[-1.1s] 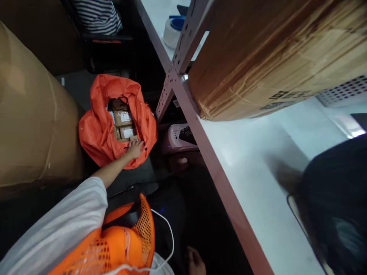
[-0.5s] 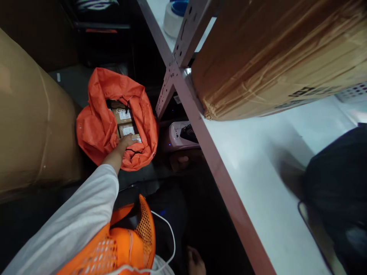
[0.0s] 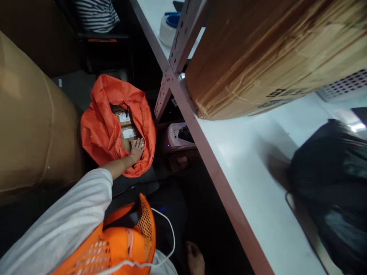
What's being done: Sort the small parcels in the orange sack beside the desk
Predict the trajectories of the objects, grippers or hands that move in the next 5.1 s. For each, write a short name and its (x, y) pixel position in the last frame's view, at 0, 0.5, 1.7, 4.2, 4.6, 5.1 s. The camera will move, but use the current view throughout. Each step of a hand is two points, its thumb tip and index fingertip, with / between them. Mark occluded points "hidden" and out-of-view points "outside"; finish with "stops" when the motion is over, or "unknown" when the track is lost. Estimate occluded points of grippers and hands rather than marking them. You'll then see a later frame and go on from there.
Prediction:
small cardboard box with yellow tape: (136, 144) (133, 131) (305, 180) stops
long brown cardboard box with white label: hidden hidden (134, 144) (128, 142) (128, 145) (126, 136)
left hand: (142, 154)/(144, 144) (137, 138)/(127, 122) (135, 142)/(131, 135) (123, 144)/(116, 136) (126, 157)/(122, 135) (123, 155)/(117, 126)
right hand: (189, 244)/(185, 244) (191, 251)/(187, 249) (189, 244)/(185, 243) unknown

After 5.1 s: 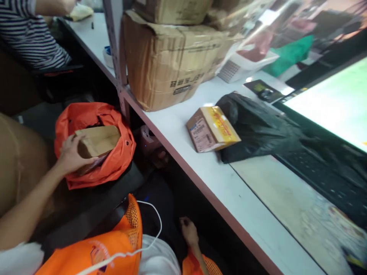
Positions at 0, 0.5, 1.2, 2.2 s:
long brown cardboard box with white label: (97, 142) (156, 130) (197, 109) (209, 100)
black plastic bag parcel: (252, 126) (252, 126) (252, 126) (250, 144)
left hand: (98, 159)/(87, 136) (143, 168)/(114, 95) (183, 141)/(164, 106) (191, 139)/(191, 120)
right hand: (182, 219)/(178, 220) (182, 218)/(179, 218) (189, 223)/(185, 225) (240, 183)/(238, 175)

